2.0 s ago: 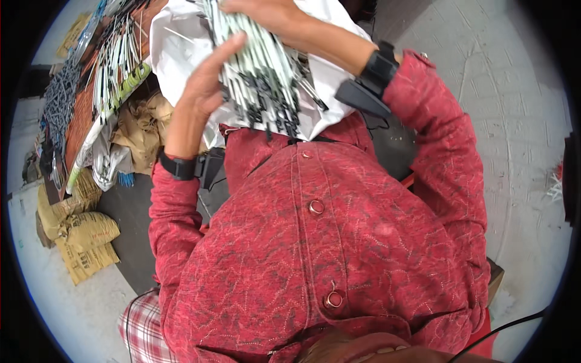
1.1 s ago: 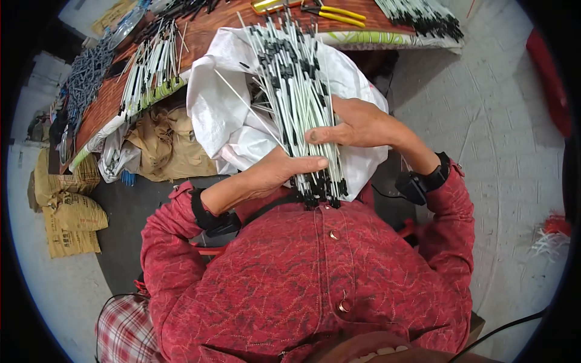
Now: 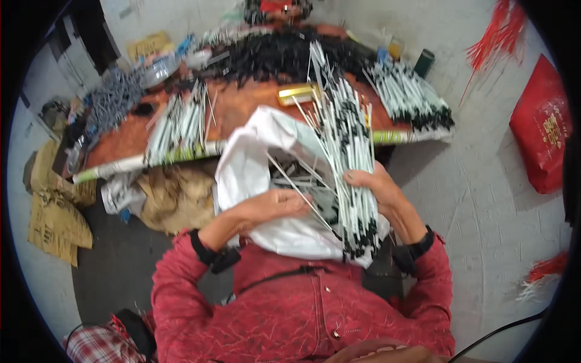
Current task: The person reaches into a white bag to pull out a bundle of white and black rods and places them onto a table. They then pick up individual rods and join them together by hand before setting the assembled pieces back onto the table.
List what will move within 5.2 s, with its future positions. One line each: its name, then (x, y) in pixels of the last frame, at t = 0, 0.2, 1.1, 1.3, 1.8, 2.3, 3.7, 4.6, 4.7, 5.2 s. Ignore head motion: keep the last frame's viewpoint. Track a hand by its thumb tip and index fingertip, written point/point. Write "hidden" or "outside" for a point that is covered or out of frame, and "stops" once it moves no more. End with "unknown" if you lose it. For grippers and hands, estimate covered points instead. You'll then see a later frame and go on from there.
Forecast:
large bundle of white and black rods: (348, 159) (389, 130) (441, 102) (469, 117) (504, 216) (507, 202) (495, 118) (457, 65) (454, 61) (462, 50)
small bunch of jointed white rods: hidden hidden (372, 137) (395, 142) (401, 191) (411, 177) (378, 108) (347, 73) (343, 76) (328, 87)
left hand: (306, 205)/(310, 207) (297, 202)/(306, 204) (329, 170)/(365, 193) (325, 147)/(372, 172) (345, 170)/(379, 176) (376, 159)/(402, 172) (279, 116)/(305, 123) (323, 108)/(318, 94) (333, 118)/(328, 98) (319, 111)/(325, 114)
right hand: (350, 174)/(342, 157) (392, 142)/(377, 131) (465, 89)/(440, 75) (491, 126)/(458, 96) (540, 197)/(514, 133) (537, 202)/(506, 136) (524, 110)/(499, 78) (494, 58)/(467, 34) (492, 52)/(464, 27) (501, 51)/(474, 16)

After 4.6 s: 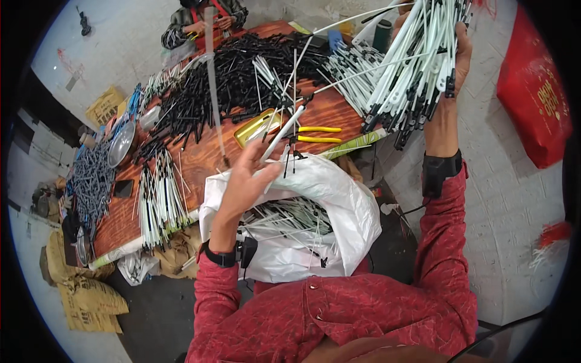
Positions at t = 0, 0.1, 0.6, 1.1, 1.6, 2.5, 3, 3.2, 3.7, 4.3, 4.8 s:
large bundle of white and black rods: (422, 59) (418, 56) (428, 41) (412, 39) (397, 56) (340, 110) (327, 128) (324, 139) (334, 128) (338, 86) (326, 86)
small bunch of jointed white rods: (289, 123) (285, 129) (276, 134) (294, 152) (288, 133) (270, 112) (252, 121) (253, 119) (271, 114) (296, 75) (290, 76)
left hand: (279, 161)/(270, 139) (292, 169)/(281, 141) (275, 168)/(284, 163) (298, 183)/(317, 182) (287, 135)/(302, 129) (239, 94)/(254, 89) (219, 94)/(238, 90) (214, 92)/(232, 87) (245, 85)/(255, 82) (281, 54)/(289, 56) (290, 59)/(291, 63)
right hand: (471, 41)/(428, 11) (468, 33)/(422, 4) (479, 27)/outside (457, 25)/outside (429, 51)/(384, 19) (372, 93)/(326, 82) (351, 115)/(310, 104) (347, 120)/(307, 111) (350, 105)/(323, 105) (339, 61)/(333, 71) (330, 73)/(339, 72)

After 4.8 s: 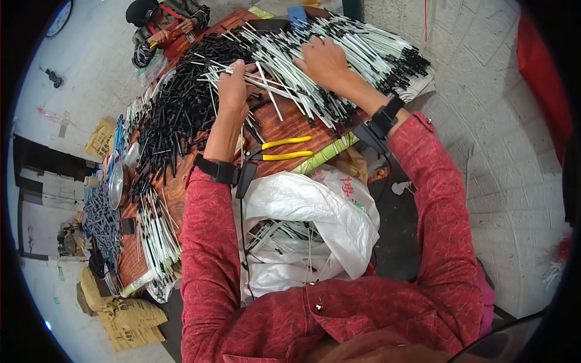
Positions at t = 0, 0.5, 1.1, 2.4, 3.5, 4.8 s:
small bunch of jointed white rods: (247, 80) (243, 62) (236, 58) (179, 59) (159, 108) (201, 119)
left hand: (240, 61)/(245, 64) (238, 47)/(244, 51) (249, 51)/(242, 54) (172, 35)/(175, 34) (126, 114)/(134, 103) (178, 114)/(189, 97)
right hand: (295, 62)/(307, 56) (293, 79)/(291, 58) (298, 83)/(290, 62) (289, 93)/(283, 73) (259, 44)/(249, 35) (210, 134)/(214, 123)

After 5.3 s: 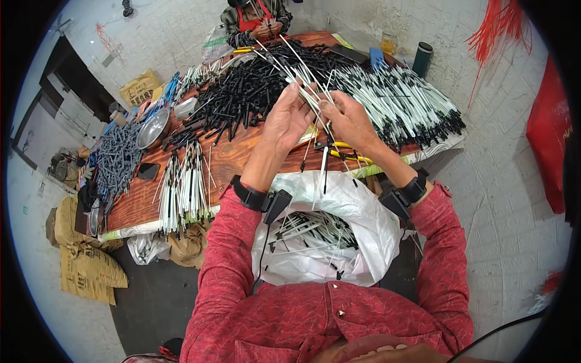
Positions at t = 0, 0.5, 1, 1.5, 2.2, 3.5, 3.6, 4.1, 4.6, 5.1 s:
small bunch of jointed white rods: (309, 95) (316, 106) (309, 105) (309, 120) (313, 116) (308, 118) (305, 113) (306, 124) (319, 115) (346, 130)
left hand: (292, 84)/(301, 80) (292, 86)/(297, 90) (276, 82)/(284, 85) (295, 97)/(305, 101) (310, 115)/(323, 118) (287, 125)/(288, 129) (286, 123)/(288, 131) (292, 126)/(301, 134) (307, 133)/(316, 140) (352, 145)/(357, 150)
right hand: (323, 104)/(319, 104) (324, 107)/(321, 112) (333, 112)/(332, 120) (335, 116)/(330, 127) (337, 117)/(341, 123) (366, 106)/(363, 109) (368, 104)/(365, 108) (338, 143)/(344, 137) (350, 114)/(361, 110) (338, 122)/(340, 122)

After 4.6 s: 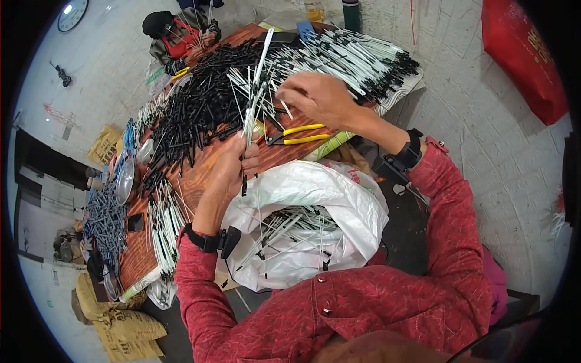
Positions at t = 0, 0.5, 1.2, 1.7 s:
small bunch of jointed white rods: (252, 113) (284, 117) (298, 91) (323, 76)
left hand: (248, 136)/(259, 139) (294, 131)/(302, 133) (305, 95)/(313, 101) (318, 73)/(321, 78)
right hand: (275, 102)/(288, 92) (273, 113)/(279, 110) (337, 64)/(334, 57) (337, 78)/(337, 70)

